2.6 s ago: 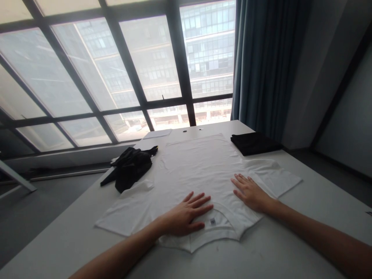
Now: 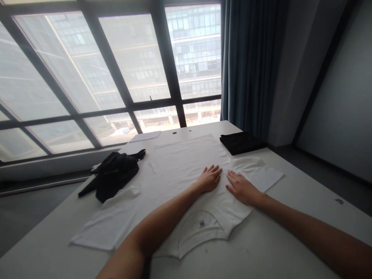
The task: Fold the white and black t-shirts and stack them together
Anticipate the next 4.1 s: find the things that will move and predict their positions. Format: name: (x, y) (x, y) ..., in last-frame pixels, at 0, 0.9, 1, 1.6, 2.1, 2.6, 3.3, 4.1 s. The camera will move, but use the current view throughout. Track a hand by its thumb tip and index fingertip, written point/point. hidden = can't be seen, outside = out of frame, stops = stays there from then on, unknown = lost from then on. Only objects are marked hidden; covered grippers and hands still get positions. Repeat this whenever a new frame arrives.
right hand: (227, 185)/(225, 174) (225, 191)/(220, 178) (224, 192)/(220, 179) (226, 187)/(224, 176) (225, 191)/(222, 178) (223, 200)/(215, 194) (221, 202)/(213, 196) (223, 201)/(218, 203)

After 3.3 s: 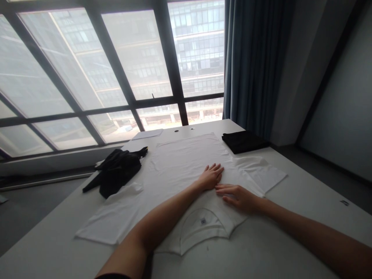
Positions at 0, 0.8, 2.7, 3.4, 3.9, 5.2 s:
right hand: (223, 201)/(215, 195) (225, 200)/(219, 201) (264, 161)/(264, 160) (244, 162)/(242, 157) (226, 189)/(220, 184) (239, 177)/(234, 169)

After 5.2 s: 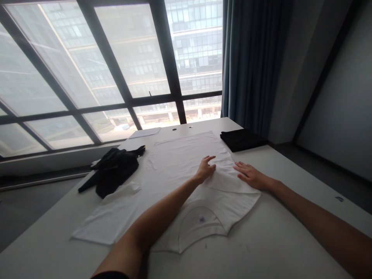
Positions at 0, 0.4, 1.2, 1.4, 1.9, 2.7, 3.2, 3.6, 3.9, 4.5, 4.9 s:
left hand: (215, 166)/(216, 156) (214, 167)/(217, 159) (211, 182)/(211, 174) (209, 192)/(213, 183) (208, 190)/(212, 192) (229, 180)/(228, 169) stops
right hand: (237, 175)/(232, 167) (236, 176)/(231, 167) (236, 176)/(232, 167) (237, 176)/(232, 167) (236, 176)/(231, 167) (233, 171)/(228, 163) (230, 162)/(225, 157) (230, 178)/(222, 167) (239, 191)/(229, 176) (221, 160)/(217, 155) (225, 157)/(224, 152)

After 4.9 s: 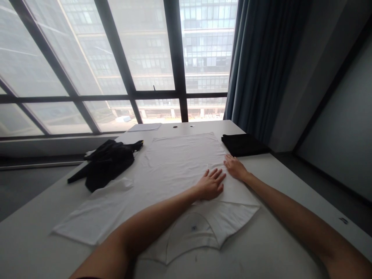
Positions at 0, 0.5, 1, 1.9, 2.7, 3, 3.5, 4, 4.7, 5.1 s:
right hand: (224, 161)/(223, 156) (233, 165)/(232, 160) (227, 169)/(225, 163) (226, 171)/(225, 164) (230, 169)/(225, 163) (224, 176)/(219, 169) (234, 166)/(231, 159) (229, 170)/(225, 164) stops

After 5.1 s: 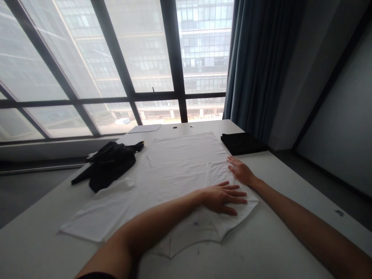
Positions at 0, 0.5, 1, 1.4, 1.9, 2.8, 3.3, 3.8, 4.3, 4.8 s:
left hand: (236, 217)/(250, 203) (237, 217)/(250, 203) (238, 218)/(249, 205) (237, 218)/(249, 204) (238, 218)/(249, 198) (219, 175)/(222, 167) (166, 157)/(159, 156) (165, 156)/(160, 156) (204, 159)/(205, 154) (218, 178)/(220, 168)

